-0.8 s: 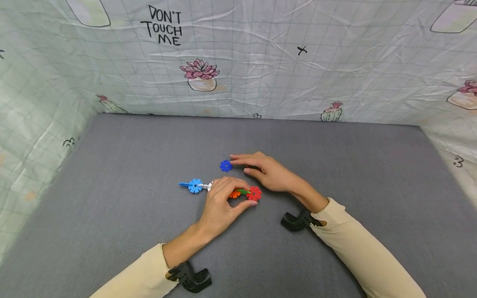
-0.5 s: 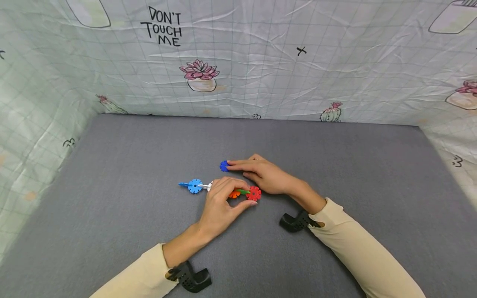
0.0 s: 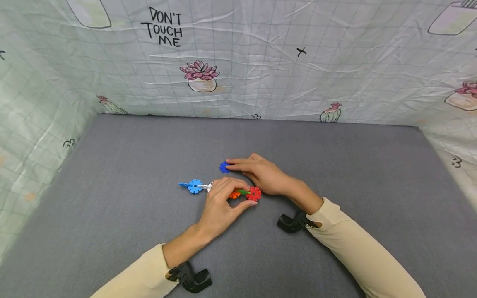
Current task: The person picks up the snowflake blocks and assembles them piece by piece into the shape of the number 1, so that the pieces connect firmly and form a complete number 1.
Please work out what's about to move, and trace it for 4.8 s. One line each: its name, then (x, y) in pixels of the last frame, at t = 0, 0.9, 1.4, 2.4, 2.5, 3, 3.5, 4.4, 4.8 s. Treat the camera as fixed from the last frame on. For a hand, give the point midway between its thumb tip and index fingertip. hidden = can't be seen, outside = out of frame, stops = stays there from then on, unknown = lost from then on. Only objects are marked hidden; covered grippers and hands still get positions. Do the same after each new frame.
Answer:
dark blue snowflake block: (225, 167) (233, 173) (242, 173) (267, 189) (269, 189) (268, 196) (265, 197) (264, 195) (266, 192)
left hand: (252, 198) (251, 198) (252, 198) (251, 198) (251, 198) (251, 199) (250, 200) (251, 196) (228, 181)
right hand: (233, 170) (236, 178) (238, 173) (267, 187) (270, 188) (268, 197) (264, 199) (264, 196) (267, 192)

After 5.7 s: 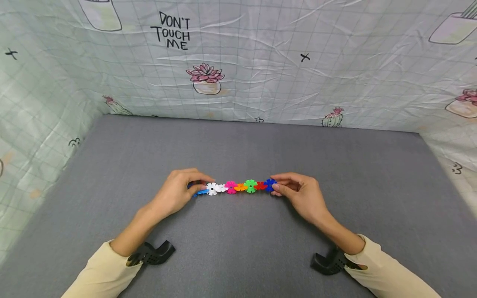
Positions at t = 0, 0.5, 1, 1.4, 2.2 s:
dark blue snowflake block: (270, 185) (269, 179) (273, 159) (266, 154) (252, 160)
multicolored chain of snowflake blocks: (226, 188) (226, 189) (236, 187) (246, 195) (252, 203)
left hand: (209, 185) (213, 188) (224, 192) (240, 197) (252, 203)
right hand: (271, 183) (272, 176) (276, 154) (267, 148) (251, 154)

